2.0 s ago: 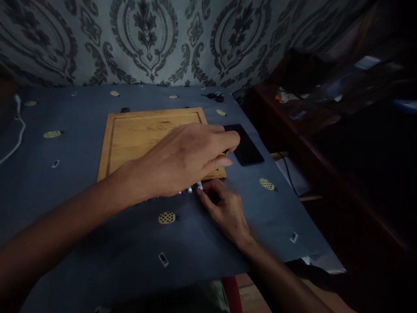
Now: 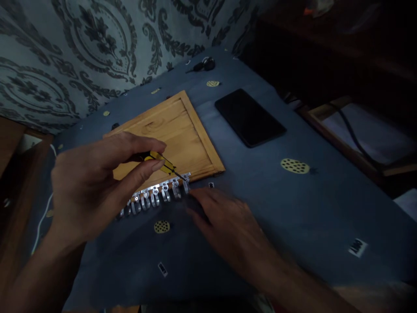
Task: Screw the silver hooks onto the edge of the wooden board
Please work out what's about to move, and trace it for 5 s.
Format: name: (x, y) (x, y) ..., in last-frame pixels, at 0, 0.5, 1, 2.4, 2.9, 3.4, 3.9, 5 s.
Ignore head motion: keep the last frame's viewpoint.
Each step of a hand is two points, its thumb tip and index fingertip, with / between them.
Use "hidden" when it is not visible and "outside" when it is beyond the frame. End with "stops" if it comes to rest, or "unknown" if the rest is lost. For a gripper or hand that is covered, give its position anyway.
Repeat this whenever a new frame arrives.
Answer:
left hand: (158, 159)/(167, 149) (159, 162)/(161, 154) (160, 165)/(155, 156) (162, 168)/(186, 165) (147, 162)/(155, 152) (154, 160)/(161, 155) (160, 164)/(170, 162) (177, 126)/(196, 139)

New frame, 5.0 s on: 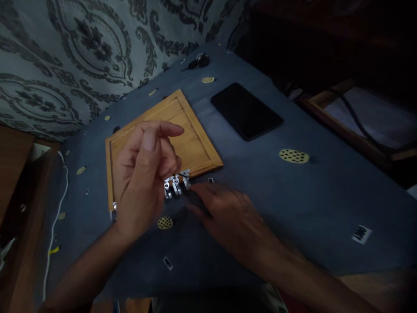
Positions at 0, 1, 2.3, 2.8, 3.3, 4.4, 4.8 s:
yellow and black screwdriver: hidden (163, 168) (167, 171) (155, 163) (159, 154) (167, 167) (167, 171)
left hand: (166, 125)/(184, 136) (139, 96)/(158, 115) (158, 124)/(176, 136) (176, 139)/(189, 139) (176, 118)/(189, 133) (148, 110)/(150, 124) (139, 123)/(145, 133)

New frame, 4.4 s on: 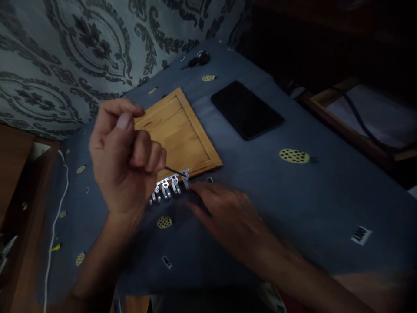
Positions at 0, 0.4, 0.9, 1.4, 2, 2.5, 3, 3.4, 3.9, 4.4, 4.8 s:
yellow and black screwdriver: (164, 167) (165, 171) (171, 173) (172, 170) (157, 169) (164, 159) (179, 172) (167, 170) (166, 171) stops
left hand: (145, 109)/(148, 124) (136, 122)/(143, 133) (158, 118)/(156, 134) (162, 120)/(171, 142) (180, 178)/(172, 178) (185, 177)/(170, 178) (170, 182)/(170, 189) (172, 183)/(154, 189) (151, 169)/(163, 185) (177, 184)/(158, 177) (172, 179)/(166, 179)

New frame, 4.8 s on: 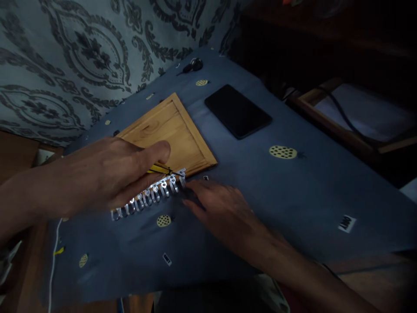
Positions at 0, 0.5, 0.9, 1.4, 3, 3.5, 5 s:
yellow and black screwdriver: (158, 169) (158, 169) (155, 168) (143, 157) (158, 168) (157, 168) (151, 169)
left hand: (166, 175)/(161, 176) (163, 177)/(157, 178) (160, 176)/(150, 179) (148, 170)/(141, 164) (163, 181)/(156, 177) (163, 181)/(157, 176) (156, 180)/(151, 178)

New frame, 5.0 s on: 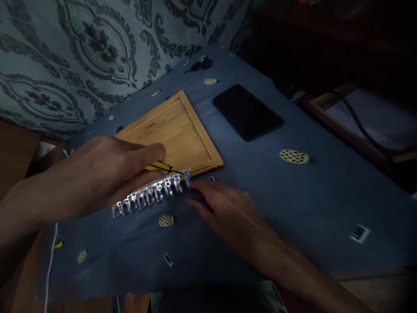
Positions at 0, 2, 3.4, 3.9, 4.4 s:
yellow and black screwdriver: (160, 167) (151, 161) hidden hidden hidden
left hand: (165, 179)/(159, 176) (151, 172)/(153, 164) unknown

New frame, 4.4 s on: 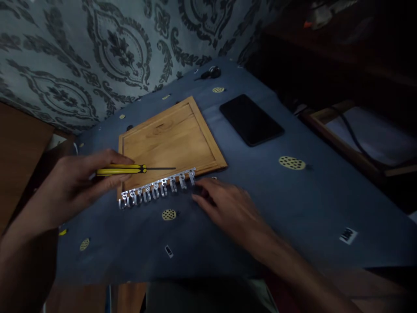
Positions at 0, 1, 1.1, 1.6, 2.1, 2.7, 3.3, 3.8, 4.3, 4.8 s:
yellow and black screwdriver: hidden (162, 166) (162, 167) (167, 166) (170, 165) (165, 161) (155, 170) (163, 169) (165, 169) (153, 164)

